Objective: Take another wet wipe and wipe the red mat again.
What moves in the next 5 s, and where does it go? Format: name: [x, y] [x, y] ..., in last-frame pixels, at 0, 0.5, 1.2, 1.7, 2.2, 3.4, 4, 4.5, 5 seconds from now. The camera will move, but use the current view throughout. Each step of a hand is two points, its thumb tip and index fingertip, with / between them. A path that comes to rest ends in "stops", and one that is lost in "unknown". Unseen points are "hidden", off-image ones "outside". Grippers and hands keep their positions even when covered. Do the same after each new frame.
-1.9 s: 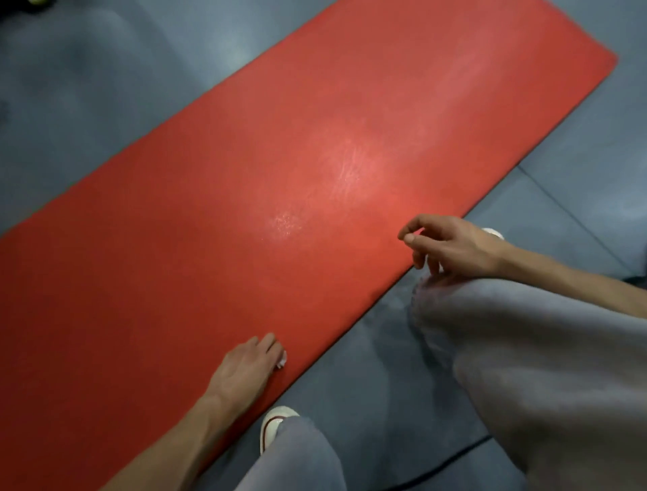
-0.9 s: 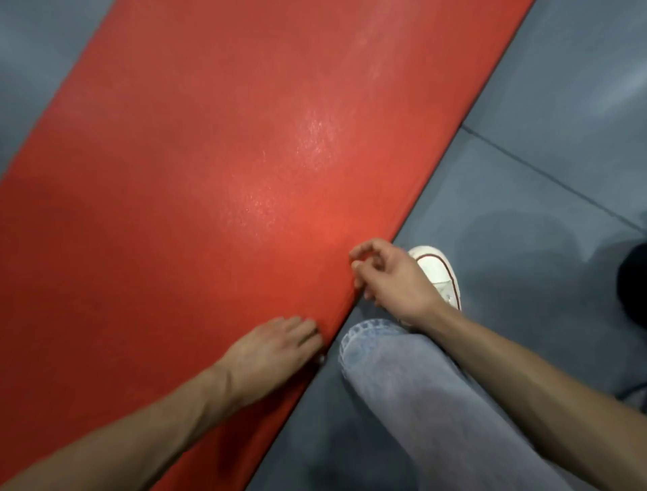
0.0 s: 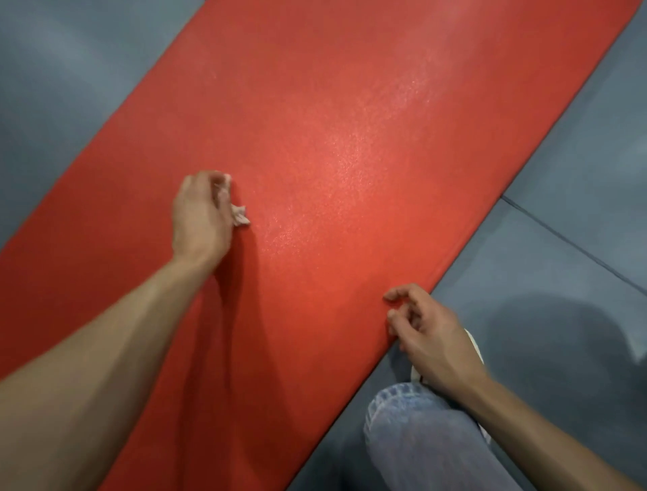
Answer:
crumpled white wet wipe: [231, 206] [264, 194] [241, 215] [244, 197] [380, 252] [394, 281] [417, 247] [405, 235] [387, 219]
left hand: [222, 189]/[224, 185] [253, 198]/[266, 183] [238, 231]/[249, 223] [235, 207]/[242, 199] [367, 246]/[376, 237] [359, 199]/[335, 215] [384, 140]/[360, 150] [387, 139]/[370, 152] [391, 129]/[374, 154]
right hand: [391, 312]/[384, 302] [394, 316]/[387, 306] [394, 317]/[386, 310] [405, 324]/[397, 310] [432, 298]/[436, 279] [419, 293]/[414, 287] [437, 239]/[433, 251] [423, 233]/[415, 238] [401, 227]/[395, 218]

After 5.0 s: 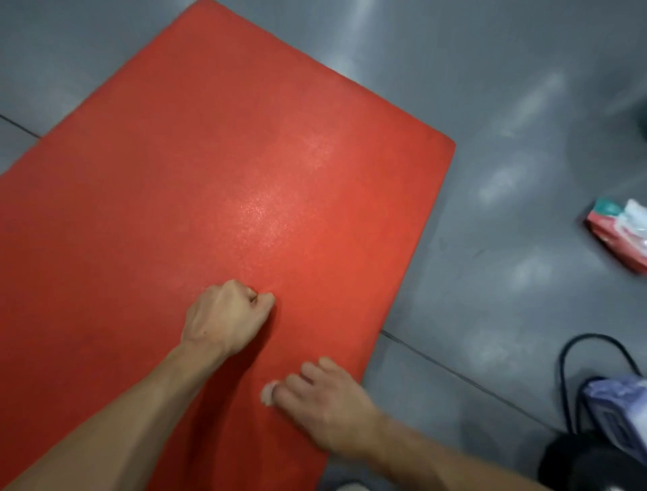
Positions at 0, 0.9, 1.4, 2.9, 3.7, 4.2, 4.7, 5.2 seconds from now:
crumpled white wet wipe: [270, 394] [347, 253] [348, 221] hidden hidden hidden outside outside
left hand: [264, 290]/[250, 317] [175, 313]/[154, 361] [159, 232]/[165, 297] unknown
right hand: [286, 399]/[279, 393] [359, 267]/[376, 255] [349, 230]/[382, 211] unknown

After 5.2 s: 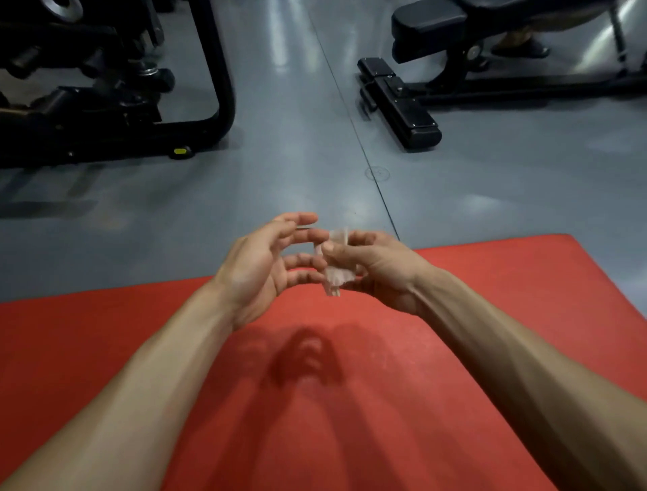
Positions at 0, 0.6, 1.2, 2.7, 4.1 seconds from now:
crumpled white wet wipe: [338, 263] [472, 295] [486, 279] outside hidden
left hand: [296, 229]/[319, 224] [327, 334]/[313, 342] [338, 333]/[324, 341] [468, 460]/[457, 463] unknown
right hand: [320, 250]/[317, 249] [473, 295]/[476, 306] [494, 281]/[495, 283] [481, 489]/[474, 480] unknown

